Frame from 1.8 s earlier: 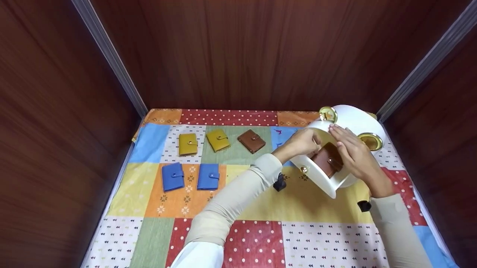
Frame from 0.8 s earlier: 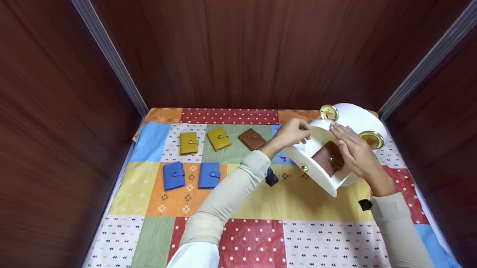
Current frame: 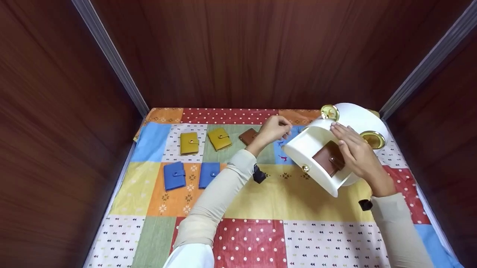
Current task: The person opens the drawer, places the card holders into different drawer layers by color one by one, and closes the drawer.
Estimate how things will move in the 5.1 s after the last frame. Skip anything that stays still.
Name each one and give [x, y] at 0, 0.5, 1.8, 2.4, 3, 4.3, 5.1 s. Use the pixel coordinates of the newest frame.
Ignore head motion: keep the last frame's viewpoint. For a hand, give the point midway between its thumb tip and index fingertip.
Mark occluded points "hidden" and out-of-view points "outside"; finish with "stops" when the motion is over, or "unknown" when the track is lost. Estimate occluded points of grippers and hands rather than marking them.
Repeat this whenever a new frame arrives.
brown leather card holder: [249, 137] [249, 137] [249, 137] [252, 139] [252, 140] [251, 146] [252, 148]
left hand: [295, 125] [280, 125] [258, 132] [260, 142] [261, 149] [249, 145] [250, 146]

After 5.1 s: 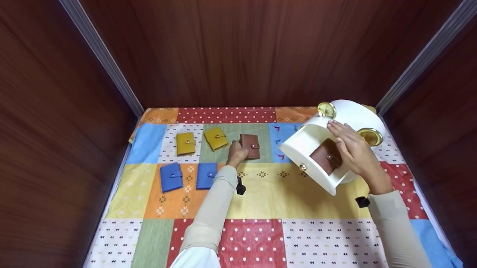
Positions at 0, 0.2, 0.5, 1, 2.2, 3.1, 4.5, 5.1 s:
brown leather card holder: [250, 147] [249, 147] [249, 148] [249, 150] [252, 133] [264, 121] [290, 121] [301, 128]
left hand: [247, 145] [247, 144] [248, 145] [243, 148] [250, 131] [261, 117] [286, 115] [297, 122]

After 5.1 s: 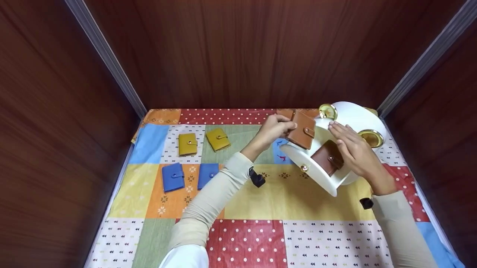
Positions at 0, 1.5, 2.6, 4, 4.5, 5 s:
brown leather card holder: [302, 130] [313, 139] [313, 147] stops
left hand: [299, 123] [311, 133] [308, 136] [297, 134] [293, 147] [298, 162]

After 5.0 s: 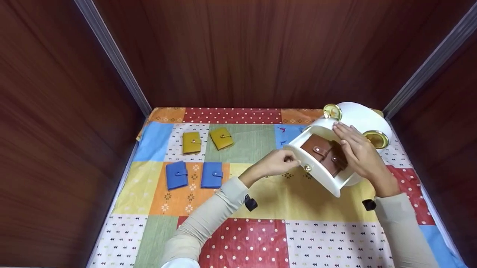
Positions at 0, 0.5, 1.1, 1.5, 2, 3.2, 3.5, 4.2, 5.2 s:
white rounded drawer with gold knob: [319, 159] [319, 159] [319, 160] [319, 160] [320, 158] [325, 153] [326, 152] [328, 149] [330, 146]
left hand: [301, 162] [308, 170] [313, 171] [313, 170] [316, 168] [324, 160] [326, 158] [330, 155] [335, 151]

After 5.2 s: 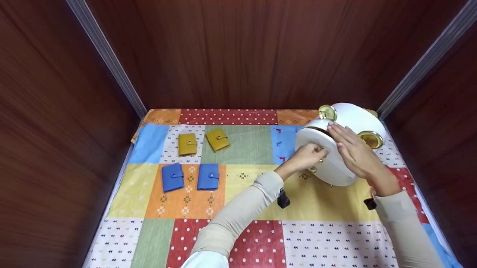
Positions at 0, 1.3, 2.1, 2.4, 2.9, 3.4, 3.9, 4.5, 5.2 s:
left hand: [331, 151] [333, 148] [334, 147] [335, 147] [334, 148] [325, 150] [325, 153] [325, 158] [324, 159]

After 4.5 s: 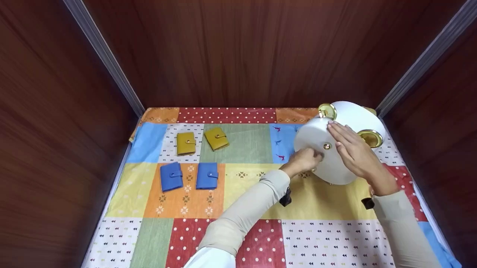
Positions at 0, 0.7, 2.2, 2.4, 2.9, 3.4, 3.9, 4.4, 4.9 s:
white rectangular drawer with gold knob: [323, 159] [323, 159] [322, 160] [321, 161] [319, 163] [318, 164] [316, 165] stops
left hand: [324, 156] [324, 158] [319, 162] [318, 164] [313, 167] [309, 171] [307, 175] [304, 177] [302, 178]

